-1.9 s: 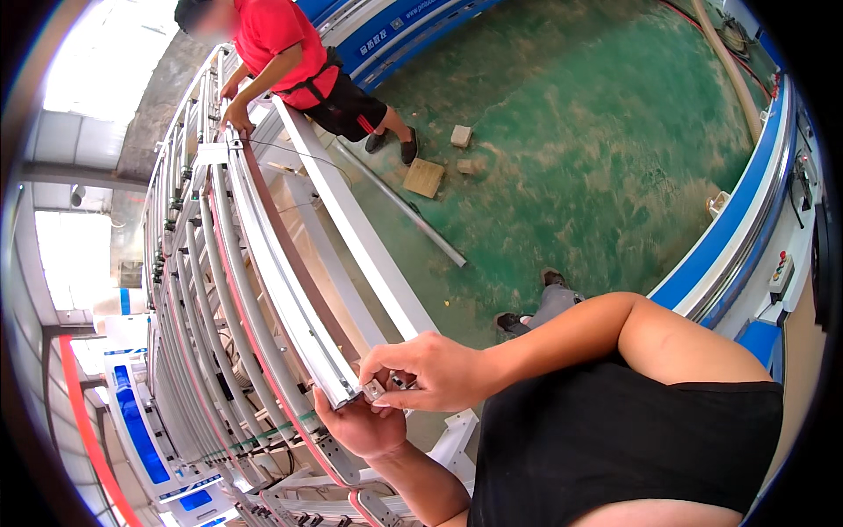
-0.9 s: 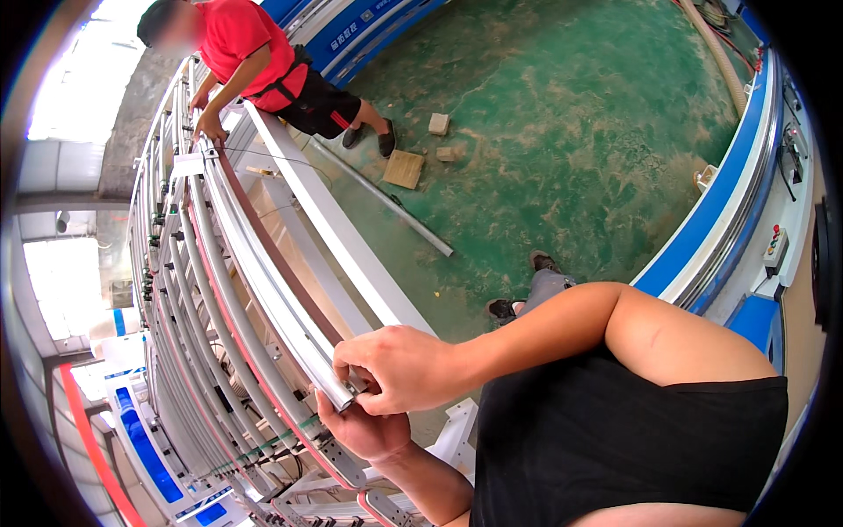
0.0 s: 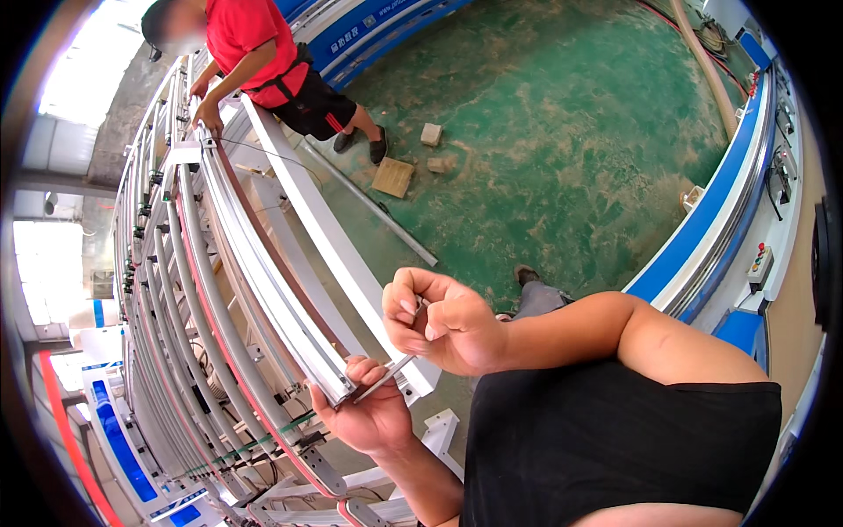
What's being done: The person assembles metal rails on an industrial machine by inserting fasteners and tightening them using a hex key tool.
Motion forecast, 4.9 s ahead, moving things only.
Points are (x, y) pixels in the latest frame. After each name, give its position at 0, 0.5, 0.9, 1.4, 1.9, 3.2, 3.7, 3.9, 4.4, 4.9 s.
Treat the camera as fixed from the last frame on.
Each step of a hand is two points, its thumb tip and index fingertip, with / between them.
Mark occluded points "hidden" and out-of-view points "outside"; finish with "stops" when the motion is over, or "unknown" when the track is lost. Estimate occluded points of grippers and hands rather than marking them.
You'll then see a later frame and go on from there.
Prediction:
long aluminium rail with brown strip and white bracket: (240, 240) (242, 227) (244, 228) (244, 239) (246, 239) (252, 243) (256, 246) (258, 241) (251, 238) (235, 234)
silver L-shaped hex key: (398, 365) (429, 319) (418, 325) (394, 313) (415, 417) (409, 333) (454, 299) (421, 318) (375, 315) (305, 325)
left hand: (308, 388)/(337, 359) (310, 384)/(332, 346) (315, 379)/(328, 345) (315, 392)/(339, 357) (318, 390)/(351, 366) (333, 389)/(361, 367) (325, 390)/(370, 370) (337, 381)/(353, 338) (340, 374)/(383, 354) (275, 389)/(311, 341)
right hand: (433, 336)/(417, 309) (408, 304)/(408, 343) (370, 325)/(384, 347) (345, 310)/(377, 341) (386, 417)/(407, 403) (376, 322)/(406, 345) (440, 302)/(442, 310) (400, 339)/(404, 343) (419, 294)/(400, 286) (411, 376)/(397, 356)

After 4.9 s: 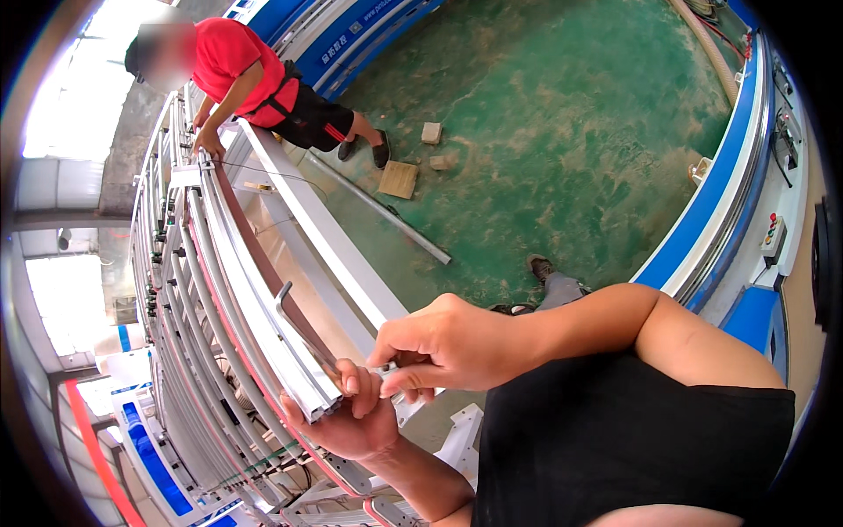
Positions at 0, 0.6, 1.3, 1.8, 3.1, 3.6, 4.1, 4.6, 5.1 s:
long aluminium rail with brown strip and white bracket: (233, 263) (232, 259) (234, 258) (237, 256) (241, 260) (217, 269) (215, 277) (210, 275) (188, 276)
silver L-shaped hex key: (304, 339) (299, 321) (314, 304) (321, 301) (324, 298) (267, 399) (273, 405) (308, 350) (342, 436)
small metal slot nut with bolt: (385, 370) (348, 391) (342, 386) (338, 383) (338, 379) (277, 444) (283, 448) (283, 438) (222, 398)
left hand: (282, 398)/(310, 353) (277, 384)/(304, 350) (294, 378)/(318, 339) (295, 372)/(336, 352) (293, 387)/(330, 358) (249, 439)/(294, 437) (253, 445)/(298, 438) (250, 454)/(270, 405) (188, 422)/(233, 389)
right hand: (395, 382)/(383, 364) (367, 410)/(375, 383) (346, 395)/(364, 382) (354, 386)/(358, 370) (352, 388)/(344, 366) (366, 363)/(359, 341) (319, 380)/(300, 352) (304, 354)/(309, 349) (331, 440)/(317, 430)

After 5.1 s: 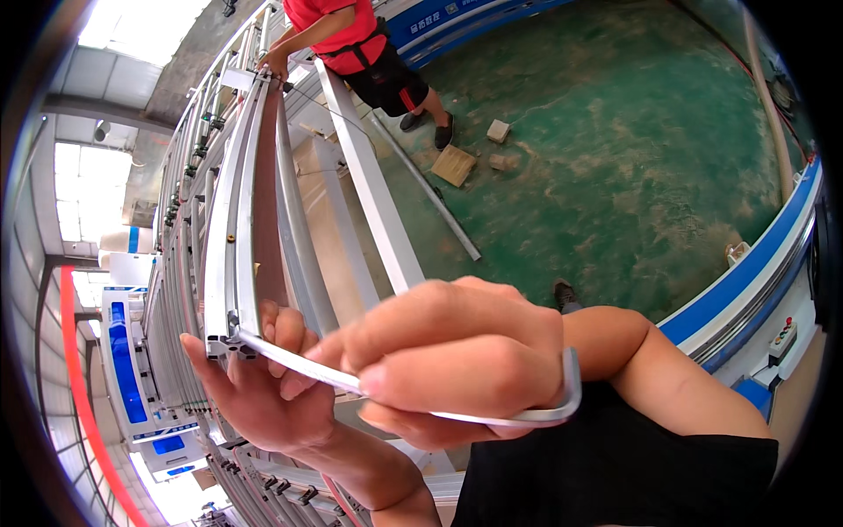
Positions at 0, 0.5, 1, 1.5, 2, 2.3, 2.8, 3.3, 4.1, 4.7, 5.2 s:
long aluminium rail with brown strip and white bracket: (242, 178) (236, 157) (255, 158) (237, 163) (236, 167) (233, 170) (233, 180) (234, 188) (269, 203) (297, 206) (330, 192)
silver L-shaped hex key: (395, 398) (330, 198) (401, 225) (372, 231) (362, 245) (348, 245) (334, 264) (336, 251) (359, 289) (320, 286) (384, 291)
small metal slot nut with bolt: (233, 320) (260, 306) (307, 263) (280, 292) (273, 293) (263, 298) (252, 312) (254, 295) hidden hidden hidden
left hand: (184, 336)/(251, 314) (193, 315)/(255, 266) (236, 271)/(284, 266) (210, 286)/(275, 258) (207, 296)/(275, 281) (199, 306)/(267, 300) (195, 324)/(254, 326) (197, 336)/(252, 335) (275, 349)/(312, 340) (320, 351)/(347, 344) (409, 333)/(399, 346)
right hand: (371, 399)/(379, 383) (330, 171)/(332, 192) (427, 202)/(410, 216) (397, 202)/(384, 220) (384, 225)/(370, 240) (368, 222)/(356, 237) (352, 257)/(338, 258) (355, 241)/(342, 243) (337, 289)/(353, 309) (310, 318)/(331, 312) (376, 320)/(394, 311)

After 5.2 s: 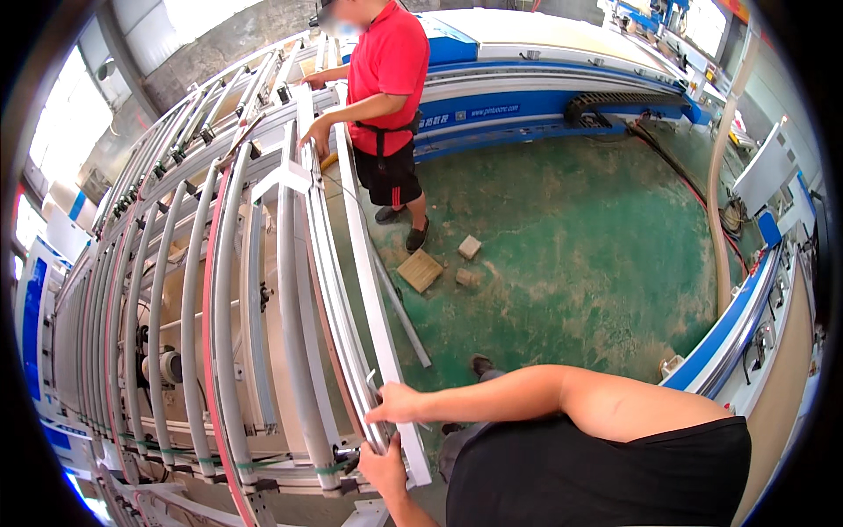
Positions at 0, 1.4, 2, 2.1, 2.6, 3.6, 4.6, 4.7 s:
long aluminium rail with brown strip and white bracket: (327, 270) (317, 253) (323, 251) (324, 252) (328, 248) (344, 266) stops
silver L-shaped hex key: (375, 391) (433, 291) (453, 282) (451, 280) (463, 282) hidden (383, 416) (380, 412)
left hand: (398, 436)/(382, 447) (387, 436)/(364, 437) (371, 420)/(346, 421) (372, 420)/(346, 420) (412, 448)/(385, 458) (563, 482)/(553, 494) (516, 487)/(505, 500) (515, 486)/(504, 498)
right hand: (367, 420)/(380, 412) (419, 291)/(420, 296) (436, 275)/(436, 281) (434, 274)/(434, 280) (452, 286)/(455, 291) (493, 399)/(491, 392) (383, 414)/(380, 412) (379, 411)/(378, 409)

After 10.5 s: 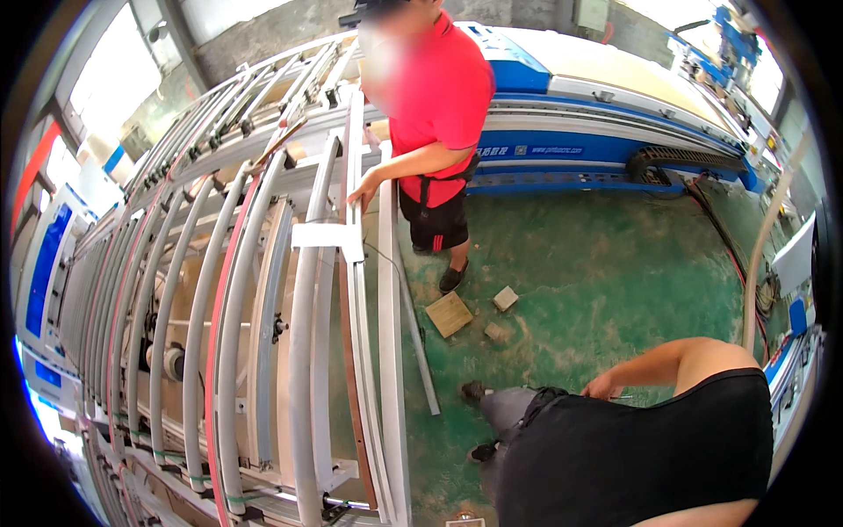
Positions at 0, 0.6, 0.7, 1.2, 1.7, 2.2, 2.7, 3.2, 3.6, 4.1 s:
long aluminium rail with brown strip and white bracket: (358, 303) (358, 303) (358, 303) (380, 279) (348, 272) (322, 287) (318, 305) (308, 302) (308, 305) (312, 310)
left hand: (477, 497)/(443, 499) (558, 485)/(519, 491) (510, 490)/(465, 508) (401, 488)/(363, 478) (364, 513)/(318, 492) (343, 526)/(298, 505) outside/(304, 516) (339, 525)/(299, 503) (335, 521)/(297, 499) (335, 518)/(297, 496)
right hand: (585, 414)/(574, 415) (563, 326)/(559, 332) (515, 311)/(512, 313) (390, 327)/(394, 327) (348, 331)/(353, 337) (320, 343)/(327, 349) (305, 348)/(324, 352) (301, 351)/(322, 347) (302, 350)/(321, 352) (305, 357)/(318, 354)

